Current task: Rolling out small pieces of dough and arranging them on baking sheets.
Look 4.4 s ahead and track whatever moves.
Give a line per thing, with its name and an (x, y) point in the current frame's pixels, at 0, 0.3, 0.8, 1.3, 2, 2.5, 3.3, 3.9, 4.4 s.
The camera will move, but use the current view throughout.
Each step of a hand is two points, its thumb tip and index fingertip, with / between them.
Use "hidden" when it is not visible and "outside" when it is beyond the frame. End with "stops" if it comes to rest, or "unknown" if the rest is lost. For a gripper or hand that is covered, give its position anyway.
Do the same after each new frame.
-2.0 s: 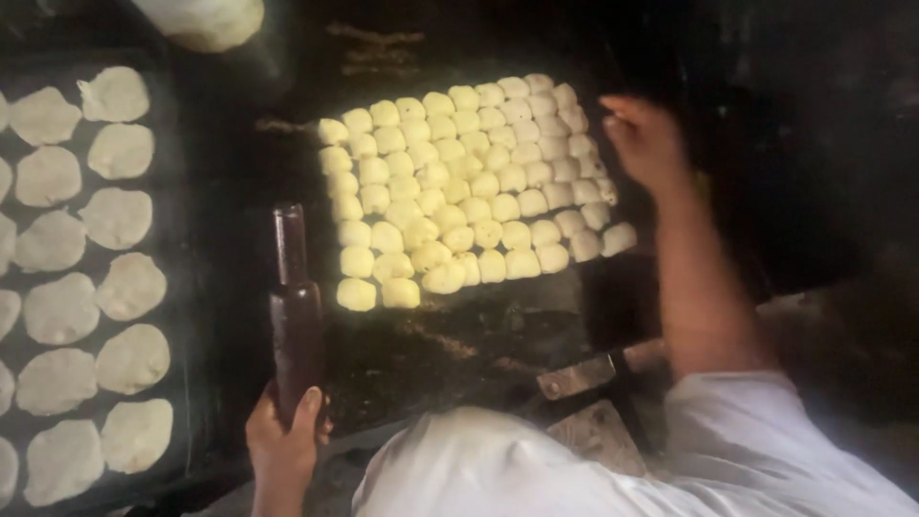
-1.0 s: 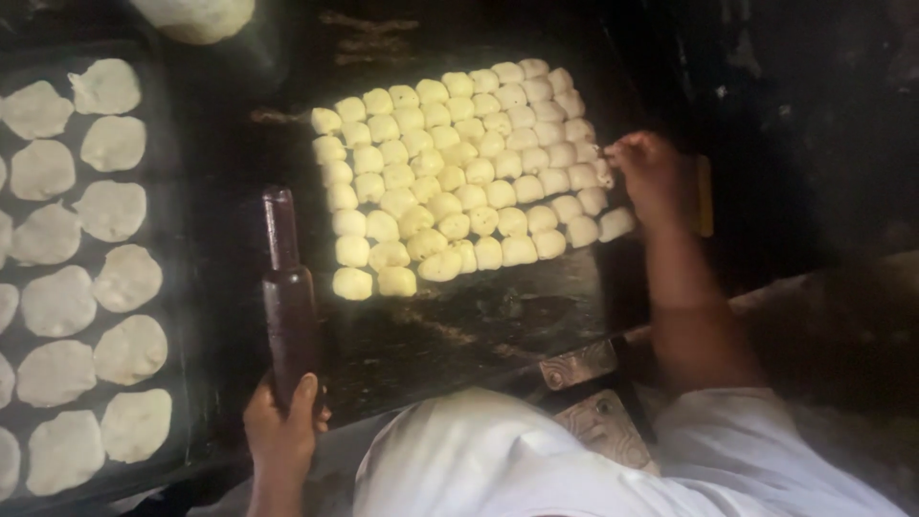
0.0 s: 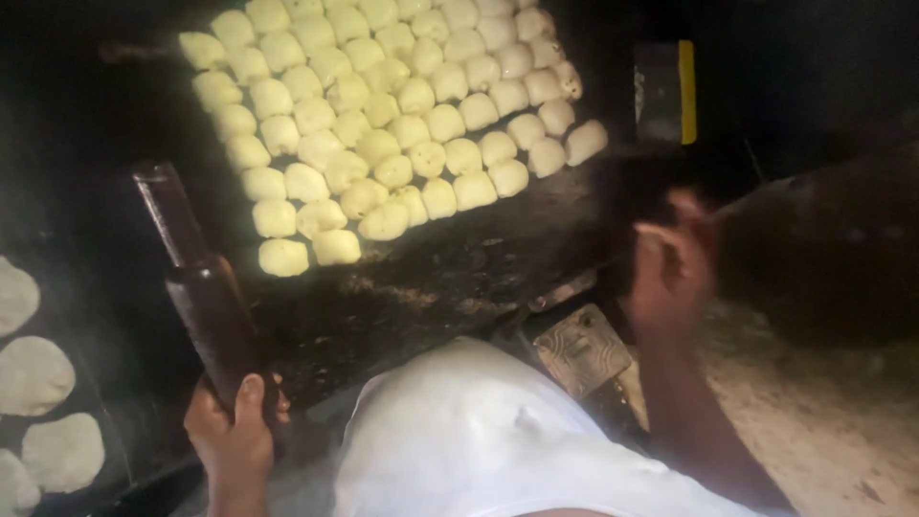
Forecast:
dark wooden rolling pin: (215, 316) (221, 308) (245, 302) (263, 295) (411, 238) (429, 326) outside outside (150, 445)
small piece of dough: (586, 141) (589, 154) (481, 261) (438, 284) (451, 279) (451, 279) (122, 367) outside hidden
left hand: (254, 379)/(253, 373) (258, 370)/(256, 367) (277, 364)/(268, 361) (297, 356)/(267, 357) (381, 264)/(351, 251) (395, 361)/(390, 306) outside outside (159, 499)/(71, 479)
right hand: (644, 236)/(649, 220) (582, 169)/(596, 127) (485, 260)/(483, 231) (443, 346)/(433, 266) (514, 181)/(513, 172) (510, 281)/(501, 264) (111, 351)/(65, 318) outside (429, 232)/(418, 218)

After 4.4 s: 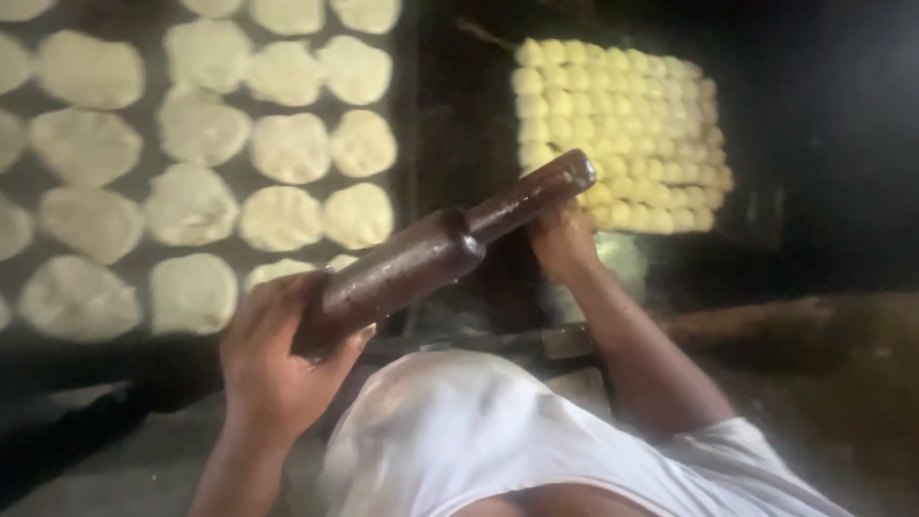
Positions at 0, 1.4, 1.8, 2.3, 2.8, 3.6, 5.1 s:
dark wooden rolling pin: (391, 277) (520, 307) (446, 345) (277, 418) (339, 380) (499, 266) (402, 362)
small piece of dough: (487, 190) (487, 190) (556, 289) (74, 52) hidden hidden hidden
small piece of dough: (535, 206) (535, 206) (535, 206) hidden hidden (560, 293) (508, 229)
left hand: (367, 327)/(330, 277) (501, 327)/(510, 274) (403, 388)/(391, 322) (270, 480)/(206, 448) (317, 428)/(257, 389) (481, 302)/(458, 255) (375, 409)/(328, 356)
right hand: (546, 224)/(540, 210) (606, 286)/(606, 276) (559, 271)/(556, 261) (112, 75)/(61, 31) (588, 164)/(579, 153) (550, 347)/(557, 280) (527, 215)/(520, 184)

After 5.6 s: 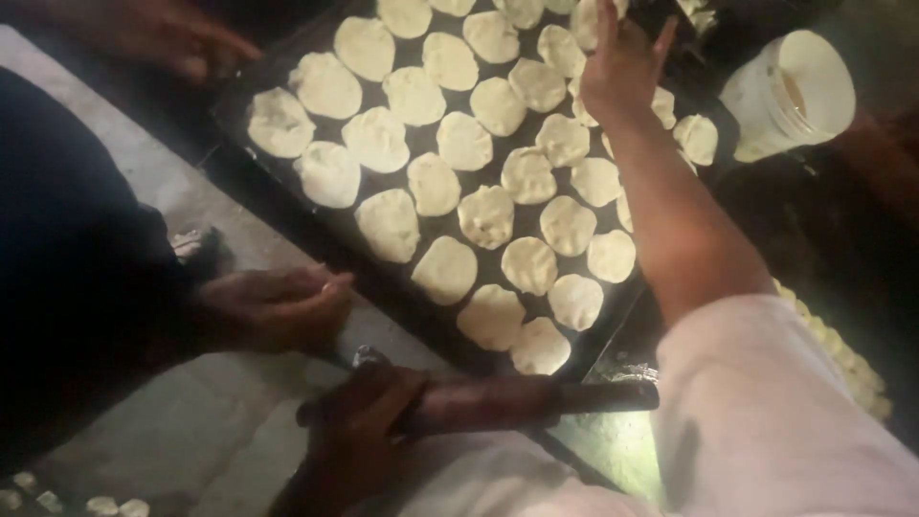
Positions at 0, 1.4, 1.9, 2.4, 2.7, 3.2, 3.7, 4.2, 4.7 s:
dark wooden rolling pin: (474, 404) (692, 487) (649, 451) (639, 407) (624, 410) (592, 449) (585, 420) (575, 413) (332, 365)
small piece of dough: hidden hidden (739, 495) (689, 454) (714, 476) stops
stained metal baking sheet: hidden (467, 187) (467, 187) (467, 187) (467, 187) (467, 187) (494, 181) (496, 160) (608, 187)
left hand: (420, 435)/(419, 382) (662, 513)/(658, 454) (626, 483)/(611, 424) (620, 436)/(603, 384) (594, 436)/(581, 384) (565, 475)/(548, 420) (544, 455)/(528, 404) (542, 448)/(520, 392) (352, 415)/(327, 398)
right hand: (620, 49)/outside (670, 458)/(686, 431) (712, 480)/(724, 469) (649, 485)/(662, 438) (739, 456)/(724, 432) (560, 343)/(564, 323) (567, 360)/(584, 368) (630, 282)/(628, 269) (761, 323)/(791, 269)

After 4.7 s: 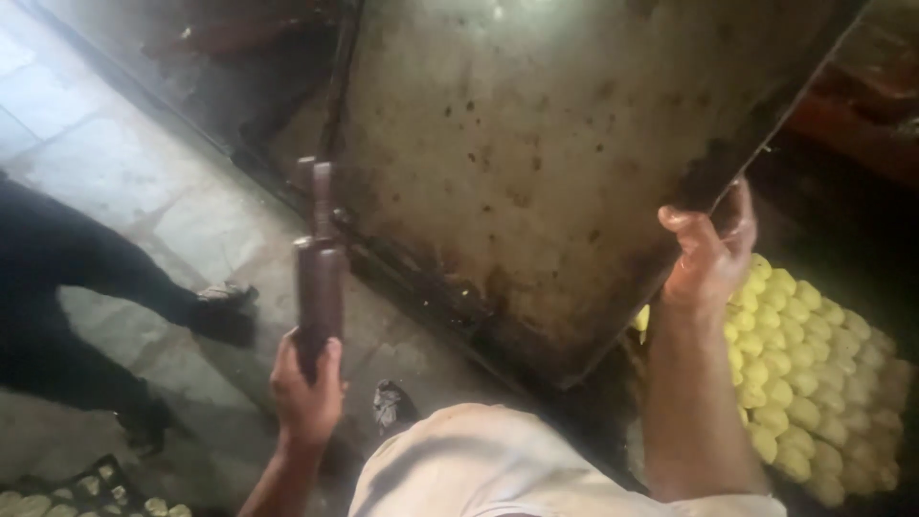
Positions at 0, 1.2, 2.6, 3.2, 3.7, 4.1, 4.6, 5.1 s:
dark wooden rolling pin: (319, 302) (424, 271) (504, 268) (671, 383) (635, 433) (511, 305) (458, 282) (465, 274)
small piece of dough: (702, 423) (702, 423) (702, 423) (702, 423) (701, 425) (689, 429) (525, 296) (569, 278)
stained metal baking sheet: (553, 136) (496, 174) (487, 152) stops
left hand: (333, 344)/(316, 334) (425, 305)/(406, 282) (492, 307)/(474, 265) (654, 385)/(638, 342) (597, 425)/(635, 404) (477, 331)/(478, 280) (437, 315)/(422, 264) (450, 308)/(431, 259)
right hand: (676, 217)/(695, 163) (650, 251)/(646, 236) (769, 444)/(768, 430) (768, 404)/(766, 399) (711, 443)/(717, 429) (673, 427)/(677, 421) (534, 323)/(529, 310) (613, 349)/(605, 331)

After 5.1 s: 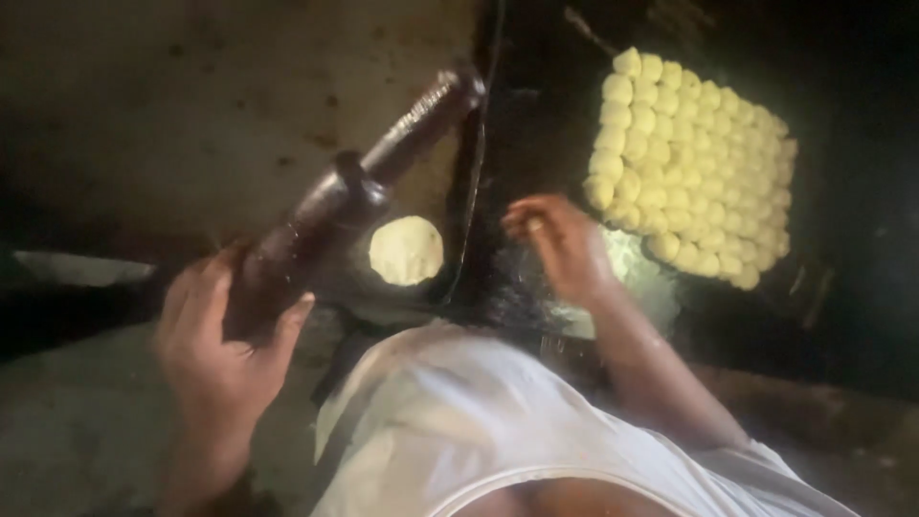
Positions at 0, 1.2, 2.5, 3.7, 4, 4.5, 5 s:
dark wooden rolling pin: (304, 244) (505, 212) (571, 250) (515, 294) (501, 314) (310, 253) (308, 271)
small piece of dough: hidden (583, 253) (671, 240) (542, 257) (540, 269) (500, 281) (439, 184)
small piece of dough: hidden hidden (713, 257) (684, 271) stops
left hand: (307, 292)/(247, 248) (476, 250)/(460, 196) (542, 289)/(530, 240) (493, 302)/(491, 245) (450, 321)/(477, 280) (322, 298)/(261, 262) (310, 317)/(255, 275)
right hand: (525, 234)/(511, 216) (575, 282)/(569, 236) (683, 260)/(690, 238) (603, 276)/(599, 264) (553, 263)/(560, 241) (523, 267)/(529, 233) (487, 188)/(469, 162)

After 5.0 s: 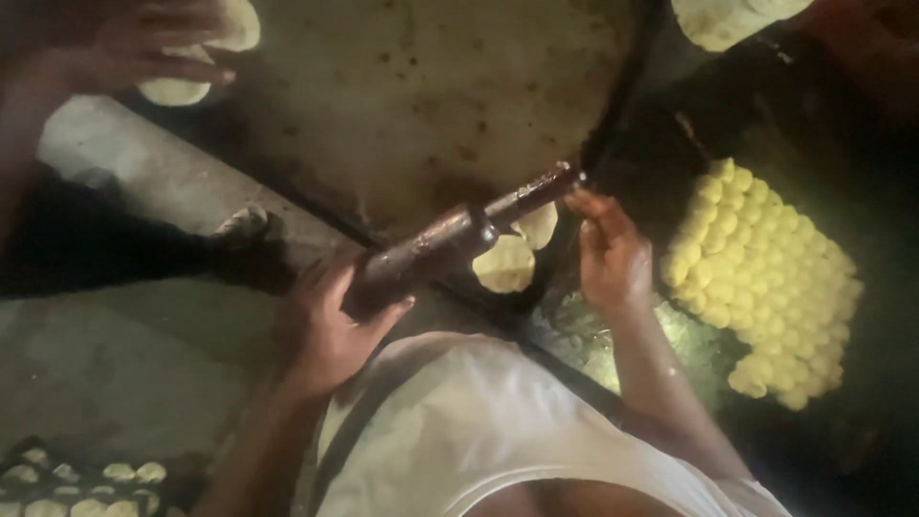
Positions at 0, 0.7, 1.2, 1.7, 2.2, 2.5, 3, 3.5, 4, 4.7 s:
dark wooden rolling pin: (419, 258) (449, 260) (522, 268) (604, 286) (637, 302) (622, 355) (542, 355) (461, 331) (436, 318) (389, 300)
small piece of dough: (748, 379) (748, 379) (736, 355) (682, 359) (657, 342) (657, 342) (638, 362) (494, 145) (500, 166) (494, 165)
left hand: (408, 299)/(377, 250) (441, 307)/(406, 264) (509, 301)/(490, 268) (573, 304)/(570, 255) (622, 279)/(609, 248) (588, 351)/(602, 305) (487, 368)/(513, 314) (414, 361)/(404, 300) (393, 352)/(370, 290) (359, 341)/(326, 298)
right hand: (569, 233)/(561, 207) (590, 301)/(586, 274) (730, 372)/(740, 361) (618, 389)/(644, 350) (732, 322)/(728, 318) (707, 379)/(703, 374) (654, 353)/(649, 350) (509, 189)/(497, 154) (488, 229)/(486, 184) (503, 138)/(500, 106)

